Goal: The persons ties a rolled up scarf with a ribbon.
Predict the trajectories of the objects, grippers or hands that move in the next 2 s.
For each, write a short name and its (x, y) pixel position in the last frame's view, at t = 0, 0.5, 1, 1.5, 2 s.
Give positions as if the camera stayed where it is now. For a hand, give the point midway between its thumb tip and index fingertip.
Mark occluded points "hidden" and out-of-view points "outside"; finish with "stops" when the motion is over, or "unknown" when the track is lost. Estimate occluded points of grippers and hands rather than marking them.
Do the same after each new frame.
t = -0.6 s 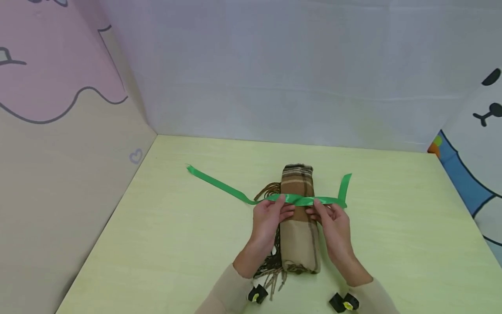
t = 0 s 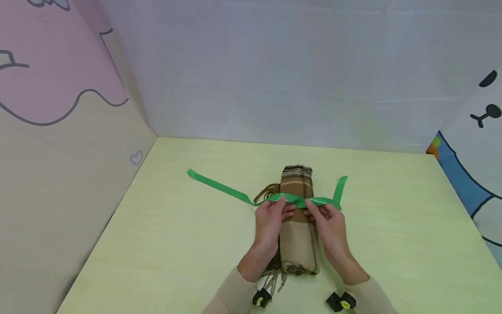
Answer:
left hand: (286, 198) (283, 197) (280, 198) (275, 200) (278, 197)
right hand: (306, 202) (310, 201) (313, 199) (318, 201) (315, 197)

